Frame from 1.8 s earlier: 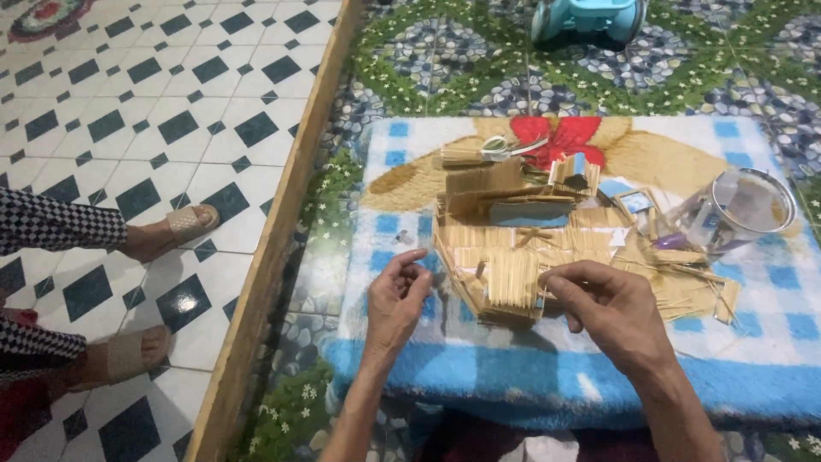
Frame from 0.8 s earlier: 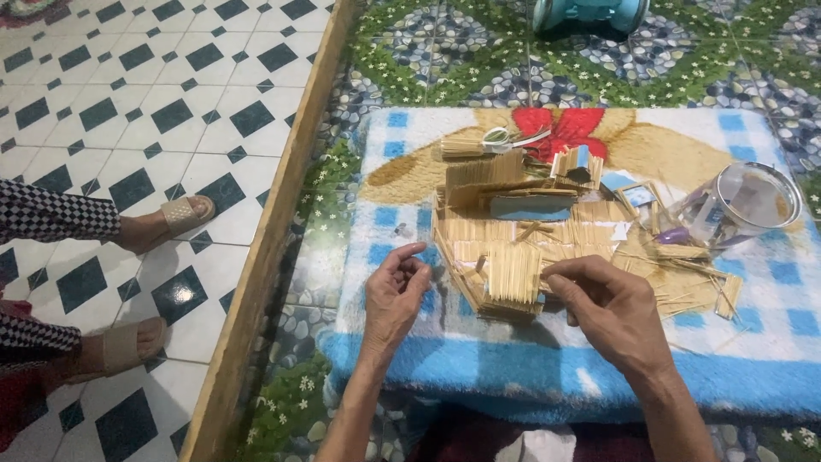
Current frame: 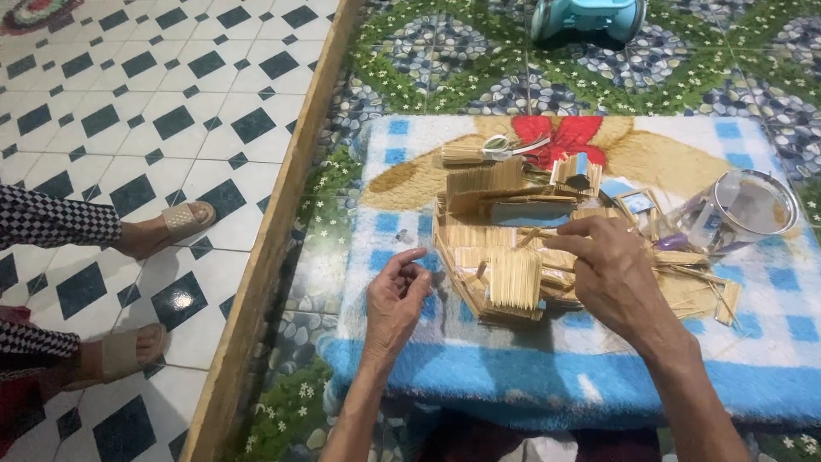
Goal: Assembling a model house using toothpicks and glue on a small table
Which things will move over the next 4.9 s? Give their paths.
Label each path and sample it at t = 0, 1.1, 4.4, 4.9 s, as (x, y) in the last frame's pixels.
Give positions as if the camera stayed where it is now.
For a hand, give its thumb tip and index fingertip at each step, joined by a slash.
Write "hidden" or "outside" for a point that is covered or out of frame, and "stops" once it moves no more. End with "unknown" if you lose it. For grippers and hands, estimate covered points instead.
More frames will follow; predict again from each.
long wooden toothpick: (540, 230) (735, 309) hidden hidden
right hand: (589, 256)/(550, 244) (730, 328)/(735, 320) unknown

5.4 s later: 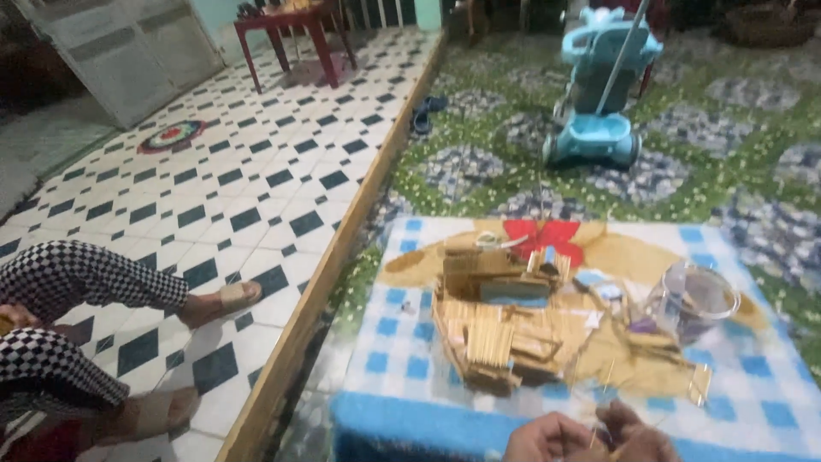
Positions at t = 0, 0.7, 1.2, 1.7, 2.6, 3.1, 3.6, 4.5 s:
long wooden toothpick: hidden (584, 389) (611, 410) hidden hidden hidden hidden (506, 332)
short toothpick piece: hidden (542, 378) (550, 395) (489, 394) (409, 393) (400, 361) (393, 333) (401, 312)
right hand: (631, 426)/(610, 410) (634, 389)/(625, 393) (628, 397)/(629, 402) (643, 378)/(631, 380) outside outside unknown

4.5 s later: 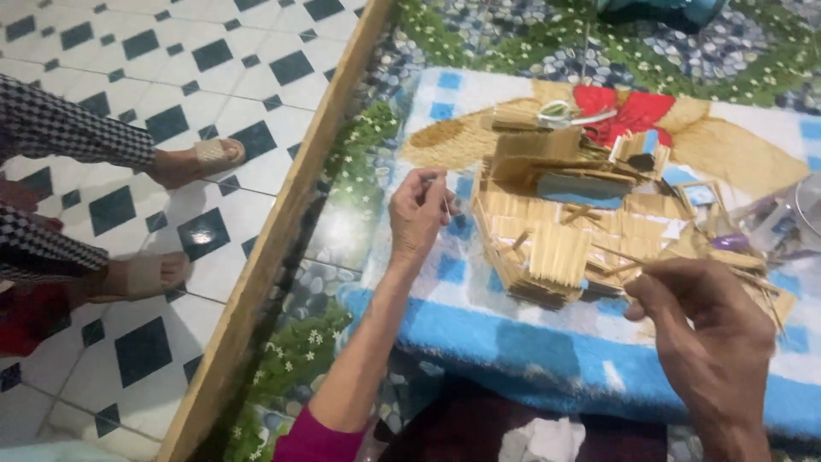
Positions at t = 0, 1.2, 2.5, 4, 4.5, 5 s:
long wooden toothpick: (618, 254) (593, 259) (588, 266) hidden hidden (739, 302)
short toothpick piece: (448, 205) (451, 205) (450, 205) (450, 204) (436, 198) (495, 231)
left hand: (442, 177)/(447, 176) (448, 176)/(452, 174) (447, 175)/(453, 173) (446, 172)/(451, 169) (432, 171)/(432, 161) (494, 201)/(489, 199)
right hand: (633, 276)/(644, 275) (605, 260)/(602, 265) (596, 270)/(594, 268) outside/(781, 286) unknown

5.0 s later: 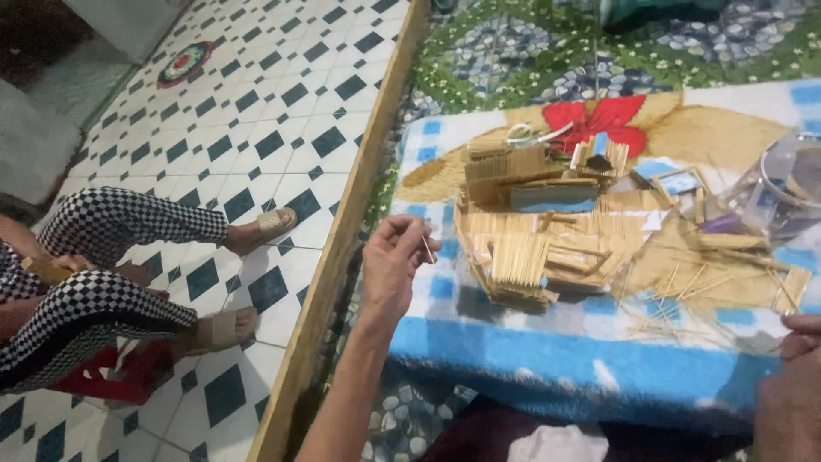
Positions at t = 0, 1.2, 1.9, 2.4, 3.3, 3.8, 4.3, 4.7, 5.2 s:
short toothpick piece: (428, 249) (479, 239) (480, 240) (475, 245) (465, 254) (480, 250) stops
left hand: (422, 225)/(421, 224) (479, 221)/(474, 223) (480, 218)/(478, 219) (417, 247)/(419, 248) (463, 250)/(458, 238) (478, 247)/(468, 234) (484, 247)/(475, 230) stops
right hand: (782, 327)/(812, 345) (776, 310)/(781, 328) (814, 300)/(771, 320) outside/(804, 312) outside/(778, 317) outside/(804, 302) outside/(809, 301) stops

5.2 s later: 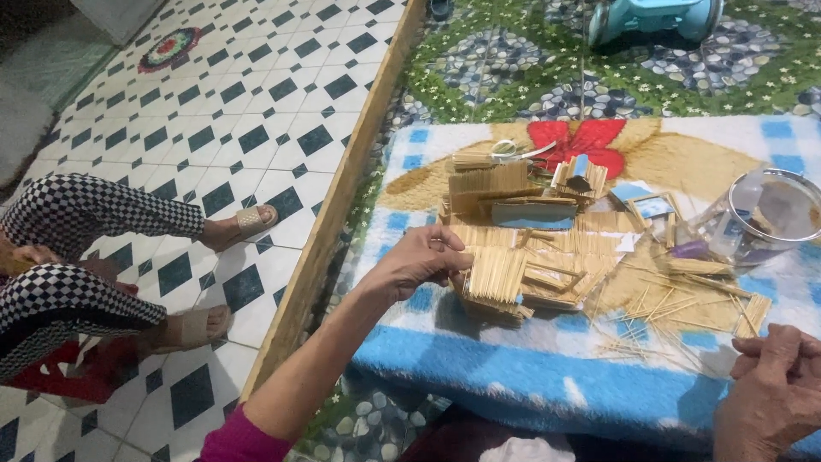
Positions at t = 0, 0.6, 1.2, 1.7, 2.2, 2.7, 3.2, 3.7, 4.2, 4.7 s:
left hand: (470, 263)/(459, 250) (469, 256)/(461, 251) (465, 257)/(457, 254) (467, 259)/(458, 257) (465, 260)/(456, 258) (438, 249)/(426, 229) (293, 157)/(212, 131) (446, 307)/(447, 290) (455, 310)/(449, 301) (450, 311)/(455, 306)
right hand: (789, 330)/(770, 335) (789, 332)/(771, 335) (791, 333)/(771, 334) (791, 332)/(769, 335) (790, 332)/(769, 335) (790, 331)/(750, 341) (780, 334)/(748, 347) (777, 339)/(745, 353) (780, 338)/(751, 347) (775, 337)/(739, 352)

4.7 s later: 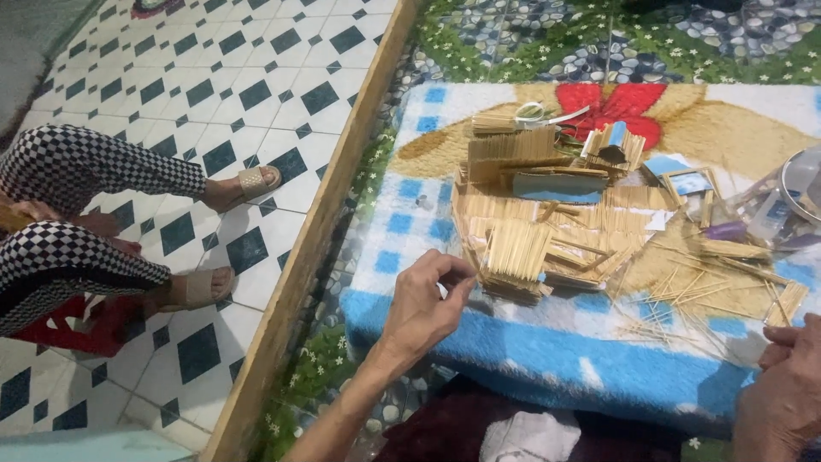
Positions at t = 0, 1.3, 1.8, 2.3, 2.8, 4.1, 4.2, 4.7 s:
long wooden toothpick: (779, 305) hidden hidden hidden hidden (491, 301) (487, 298) (484, 280)
left hand: (471, 281)/(476, 277) (435, 290)/(438, 247) (275, 92)/outside (447, 170)/(400, 112) (579, 333)/(585, 306) (453, 274)/(457, 253) (444, 253)/(451, 238) (460, 245)/(467, 224)
right hand: (811, 322)/(767, 335) (613, 274)/(623, 287) (616, 289)/(617, 298) (624, 294)/(628, 302) (645, 296)/(654, 302) (505, 329)/(501, 327) (504, 324)/(501, 319) (500, 307)/(497, 302)

